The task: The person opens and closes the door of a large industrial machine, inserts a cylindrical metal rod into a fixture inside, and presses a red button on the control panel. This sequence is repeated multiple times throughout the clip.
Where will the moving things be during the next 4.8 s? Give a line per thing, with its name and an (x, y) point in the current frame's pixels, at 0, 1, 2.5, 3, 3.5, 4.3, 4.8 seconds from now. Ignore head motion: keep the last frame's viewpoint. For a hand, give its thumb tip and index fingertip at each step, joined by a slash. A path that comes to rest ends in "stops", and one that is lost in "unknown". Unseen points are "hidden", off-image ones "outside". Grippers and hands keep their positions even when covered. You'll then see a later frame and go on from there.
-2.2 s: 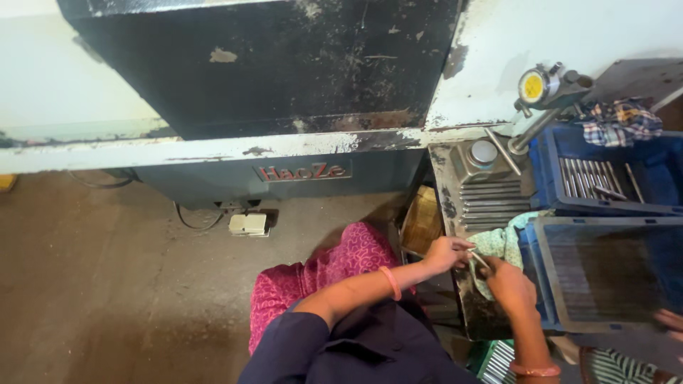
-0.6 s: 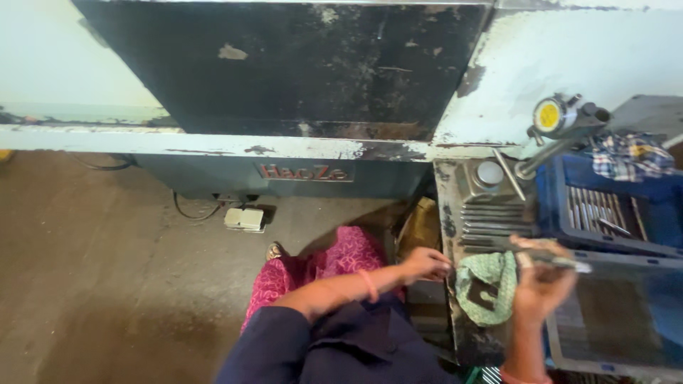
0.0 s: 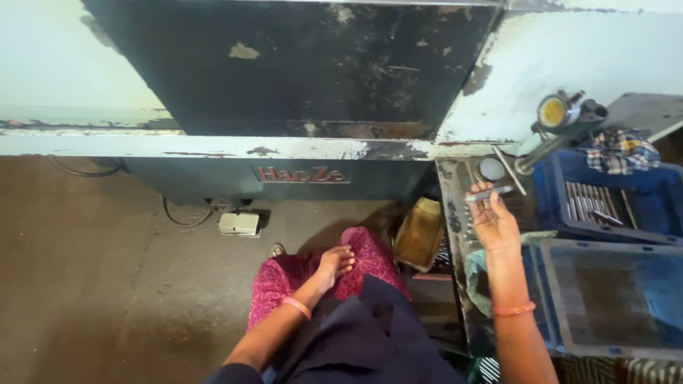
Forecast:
shiny steel rod: (489, 193) (513, 161) (515, 159) (517, 155) stops
left hand: (349, 250)/(352, 243) (318, 265)/(322, 259) (310, 114)/(284, 69) (308, 120)/(285, 73) (307, 123)/(283, 75) (306, 183)/(285, 150) (288, 240)/(266, 219)
right hand: (495, 192)/(489, 184) (494, 171)/(524, 156) (497, 170)/(514, 158) (501, 169)/(514, 156) stops

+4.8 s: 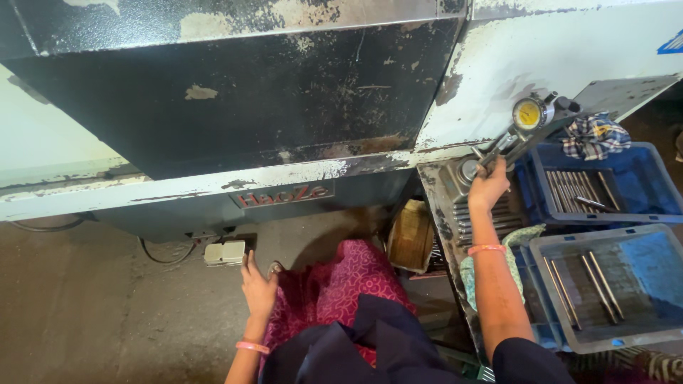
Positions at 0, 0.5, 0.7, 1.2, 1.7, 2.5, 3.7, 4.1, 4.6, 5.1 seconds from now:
shiny steel rod: (496, 151) (497, 153) (497, 152) (497, 151) (487, 167) (480, 278) (416, 243) (397, 249) (374, 249) (375, 249)
flat metal snap gauge: hidden hidden hidden hidden hidden hidden (382, 227) (375, 249) (357, 241) (357, 245)
left hand: (275, 269)/(249, 251) (274, 278)/(249, 261) (273, 281)/(249, 262) (268, 285)/(244, 266) (266, 284)/(242, 266) (297, 271)/(277, 252) (366, 219)/(383, 204) (374, 234)/(383, 224) (337, 219)/(373, 218) (349, 232)/(355, 195)
right hand: (479, 168)/(494, 154) (480, 168)/(494, 154) (480, 167)/(495, 153) (477, 166)/(501, 152) (486, 180)/(497, 173) (468, 295)/(487, 290) (412, 248)/(408, 236) (385, 252)/(387, 244) (380, 259)/(372, 255) (376, 260)/(369, 256)

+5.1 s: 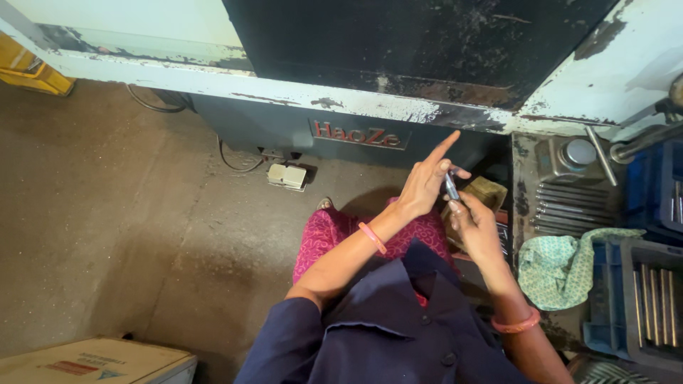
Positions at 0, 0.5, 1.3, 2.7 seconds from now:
shiny steel rod: (454, 194) (476, 205) outside outside
flat metal snap gauge: (445, 179) (416, 173) (534, 251) (544, 259)
left hand: (446, 161)/(454, 131) (403, 147)/(429, 155) (542, 224)/(549, 240) (535, 261)/(549, 243)
right hand: (452, 204)/(445, 200) (479, 207)/(470, 203) outside outside

